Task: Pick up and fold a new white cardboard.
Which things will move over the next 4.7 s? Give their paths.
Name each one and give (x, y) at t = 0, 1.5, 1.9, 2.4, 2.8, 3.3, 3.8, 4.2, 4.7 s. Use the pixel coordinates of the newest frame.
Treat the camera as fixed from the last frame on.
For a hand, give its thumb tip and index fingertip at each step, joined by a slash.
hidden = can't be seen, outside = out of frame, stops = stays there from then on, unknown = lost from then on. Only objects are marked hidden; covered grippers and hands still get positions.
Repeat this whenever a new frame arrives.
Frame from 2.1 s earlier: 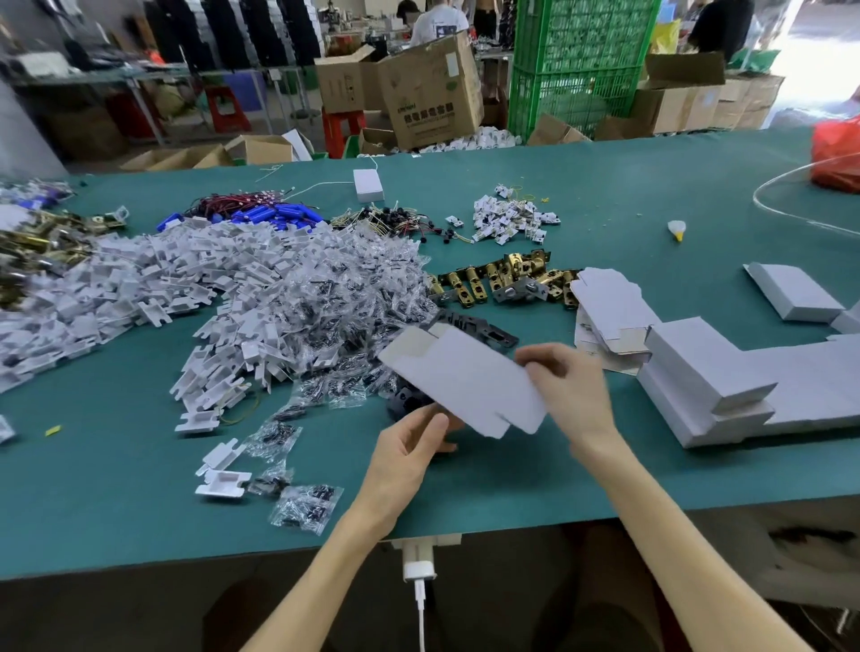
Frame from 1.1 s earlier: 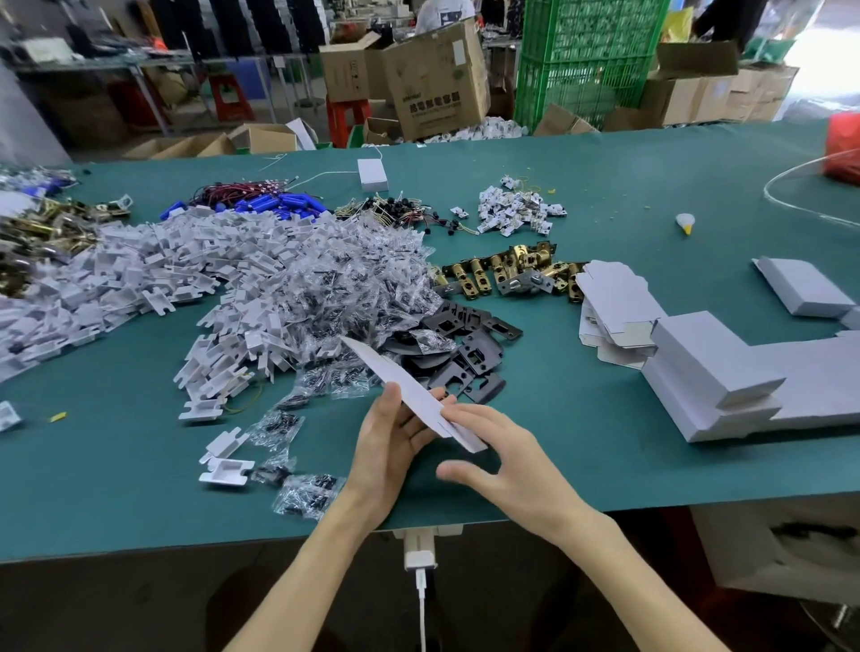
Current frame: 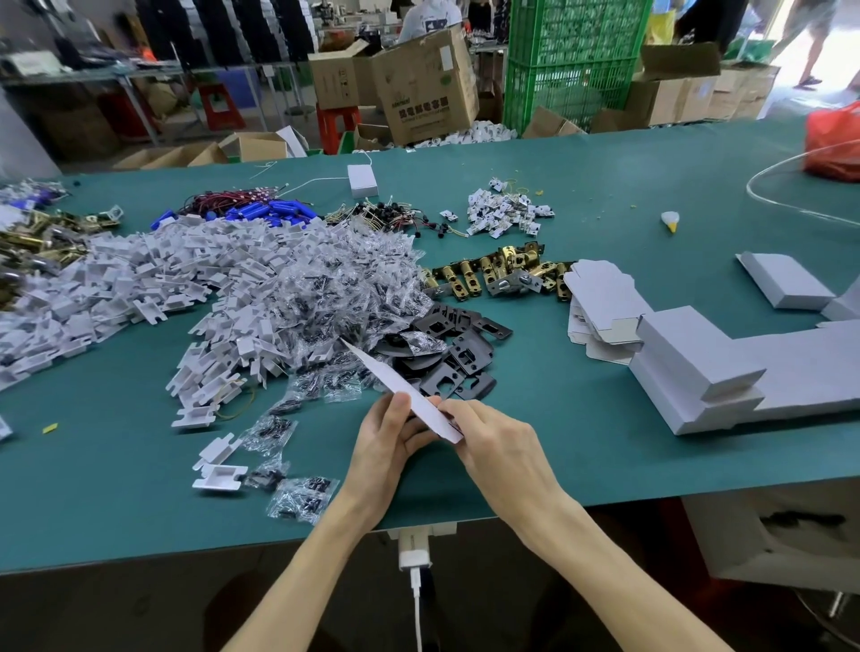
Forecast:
white cardboard box: (403, 390) (445, 418) (449, 428) (451, 455) (449, 464) (449, 476) (447, 477) (448, 481) (448, 472)
left hand: (418, 390)/(422, 403) (433, 407)/(419, 371) (440, 411)/(422, 363) (432, 408)/(439, 407) (427, 408)/(424, 373) (430, 410)/(435, 403) (437, 413)/(445, 402) (436, 412)/(443, 411) (424, 405)/(434, 408)
right hand: (457, 440)/(443, 406) (454, 400)/(468, 357) (466, 398)/(473, 367) (469, 400)/(466, 413) (461, 407)/(473, 374) (464, 407)/(467, 399) (464, 407)/(461, 393) (461, 407)/(454, 409) (455, 409)/(459, 386)

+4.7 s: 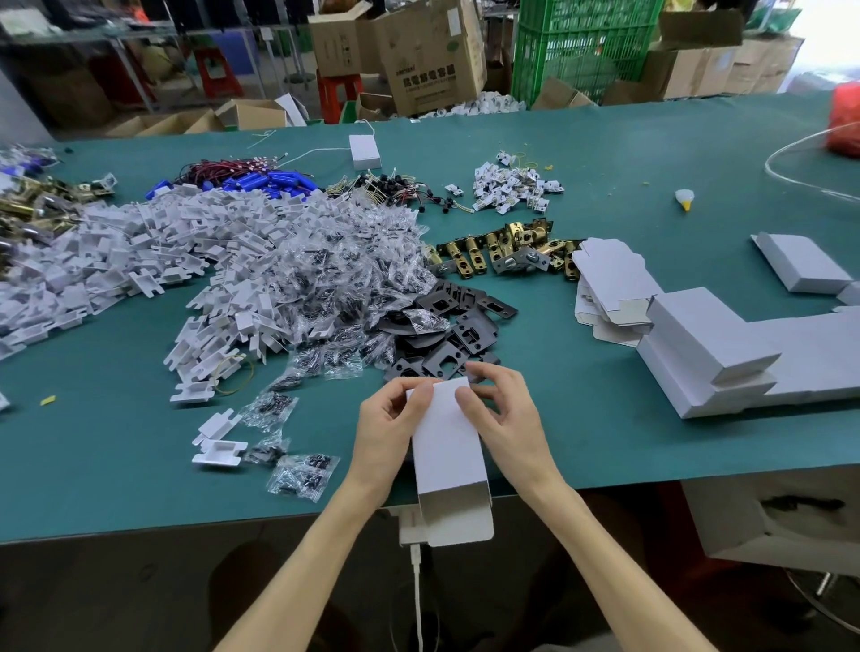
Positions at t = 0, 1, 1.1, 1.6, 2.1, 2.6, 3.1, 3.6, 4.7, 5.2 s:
white cardboard box: (450, 452) (393, 360) (406, 359) (490, 364) stops
left hand: (427, 384)/(437, 388) (360, 373)/(355, 348) (378, 374)/(361, 342) (447, 416)/(467, 402) (446, 384)/(434, 344) (444, 384)/(437, 350) (442, 387)/(439, 351) (443, 388)/(439, 352) (449, 386)/(436, 358) (464, 402)/(439, 360)
right hand: (459, 389)/(463, 366) (439, 417)/(439, 388) (456, 389)/(459, 365) (498, 367)/(490, 357) (492, 373)/(498, 356) (493, 373)/(497, 356) (495, 375)/(496, 357) (497, 372)/(496, 355) (500, 368)/(497, 354) (499, 368)/(491, 357)

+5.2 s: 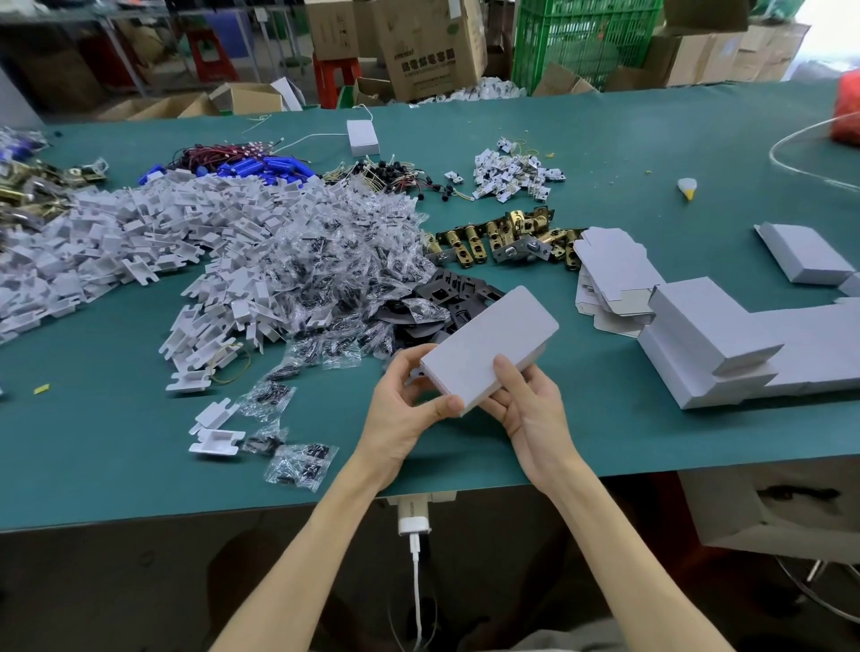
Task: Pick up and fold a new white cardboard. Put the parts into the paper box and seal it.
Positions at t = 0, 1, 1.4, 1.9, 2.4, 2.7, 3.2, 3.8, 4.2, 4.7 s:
white cardboard box: (488, 350) (447, 366) (453, 368) (419, 368) (415, 371) (416, 369) (417, 368) (419, 367) (425, 368) (432, 370)
brass door latch: hidden hidden hidden hidden hidden hidden hidden hidden (465, 246) (437, 244)
left hand: (464, 392)/(438, 349) (481, 394)/(452, 355) (473, 384)/(468, 355) (419, 354)/(431, 354) (416, 354)/(426, 359) (416, 355)/(428, 356) (420, 348)/(428, 351) (426, 350)/(432, 358) (438, 355)/(434, 354) (455, 368)/(439, 336)
right hand: (499, 358)/(491, 347) (465, 371)/(452, 339) (472, 367)/(473, 329) (453, 389)/(453, 353) (463, 382)/(460, 363) (465, 328)/(463, 316) (460, 264)/(465, 259) (462, 259)/(474, 260) (475, 238)/(489, 252) (447, 203)/(449, 215)

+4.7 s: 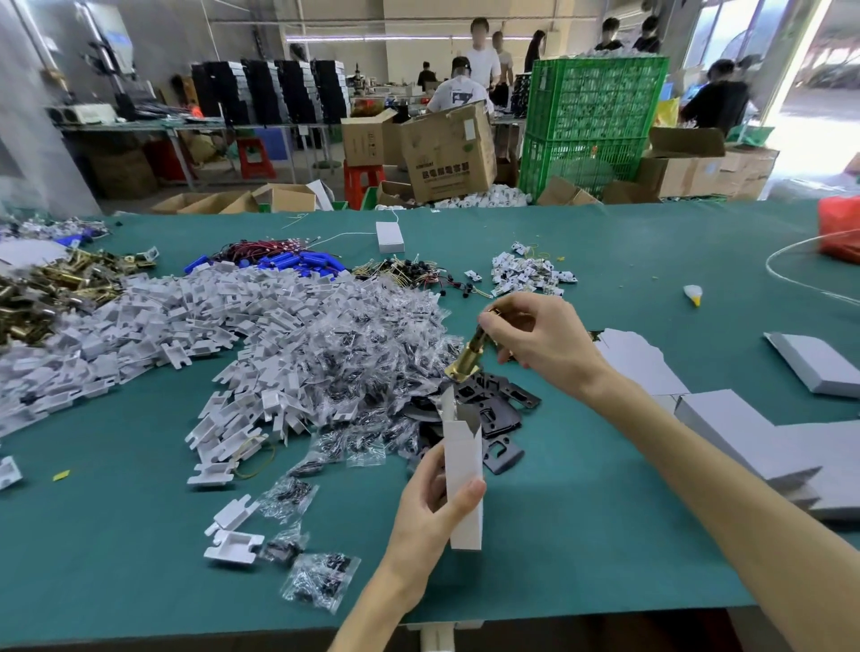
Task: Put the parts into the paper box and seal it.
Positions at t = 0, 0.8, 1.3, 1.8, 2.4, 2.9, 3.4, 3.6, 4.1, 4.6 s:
white cardboard box: (464, 477) (474, 483) (476, 489) (469, 474) (462, 506) (463, 482) (464, 459) (461, 467) (465, 473) (460, 476)
brass door latch: (472, 352) (479, 416) hidden hidden hidden hidden hidden hidden hidden hidden
small white plastic part: hidden hidden hidden hidden hidden (270, 405) (305, 389) (383, 379) (478, 406) (476, 423)
left hand: (489, 479)/(469, 440) (504, 494)/(481, 446) (507, 500)/(481, 450) (489, 477)/(479, 445) (468, 465)/(461, 453) unknown
right hand: (483, 317)/(484, 327) (487, 378)/(483, 380) (473, 439)/(466, 442) (482, 404)/(473, 403) (367, 410)/(367, 400) (290, 444)/(265, 404) (308, 399)/(315, 381) (388, 367)/(388, 368) (474, 399)/(475, 387) (480, 412)/(476, 409)

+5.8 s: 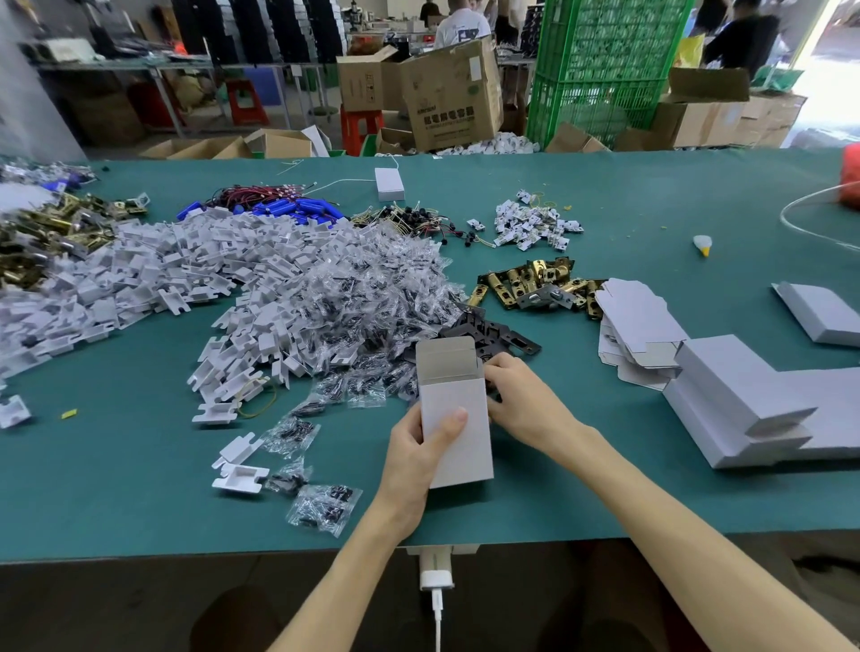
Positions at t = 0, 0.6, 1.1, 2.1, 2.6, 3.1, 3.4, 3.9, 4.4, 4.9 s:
white cardboard box: (454, 417) (453, 416) (451, 415) (457, 423) (458, 425) (459, 425) (466, 385) (456, 401) (458, 393) (458, 419)
black plate with cutouts: hidden (490, 386) (497, 392) (452, 369) hidden hidden hidden hidden hidden hidden
small bag of screws: hidden hidden hidden hidden hidden hidden hidden hidden (345, 394) (452, 338)
right hand: (472, 393)/(470, 382) (475, 394)/(481, 373) (482, 405)/(493, 378) (458, 361)/(456, 352) (461, 370)/(454, 383) (447, 357)/(441, 358) (359, 389)/(360, 380) (360, 398)/(361, 370) (361, 374)/(352, 374) (470, 330)/(460, 322)

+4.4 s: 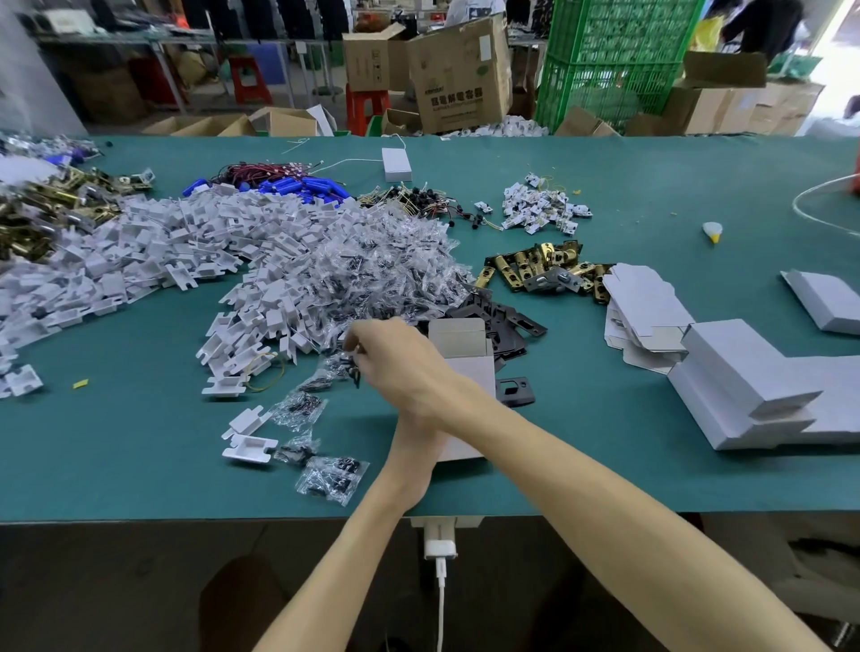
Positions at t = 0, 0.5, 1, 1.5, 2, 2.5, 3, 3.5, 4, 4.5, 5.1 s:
white cardboard box: (465, 371) (465, 395) (465, 399) (462, 396) (460, 397) (466, 420) (467, 434) (468, 444) stops
small bag of screws: (353, 368) (461, 315) (457, 352) hidden hidden hidden hidden hidden hidden hidden hidden
left hand: (463, 395)/(465, 388) (478, 388)/(470, 378) (478, 390)/(470, 379) (475, 386)/(462, 366) (456, 373)/(422, 332) (450, 376)/(454, 383) (450, 379)/(438, 362) (451, 380)/(457, 391) (449, 390)/(451, 386) (449, 392)/(448, 390) (443, 388)/(441, 392)
right hand: (369, 349)/(360, 350) (479, 308)/(469, 299) (466, 344)/(451, 344) (489, 330)/(467, 339) (476, 370)/(481, 342) (483, 372)/(477, 382) (477, 382)/(485, 377) (476, 385)/(476, 388) (476, 390)/(474, 385) (471, 392)/(469, 382) (472, 392)/(467, 387)

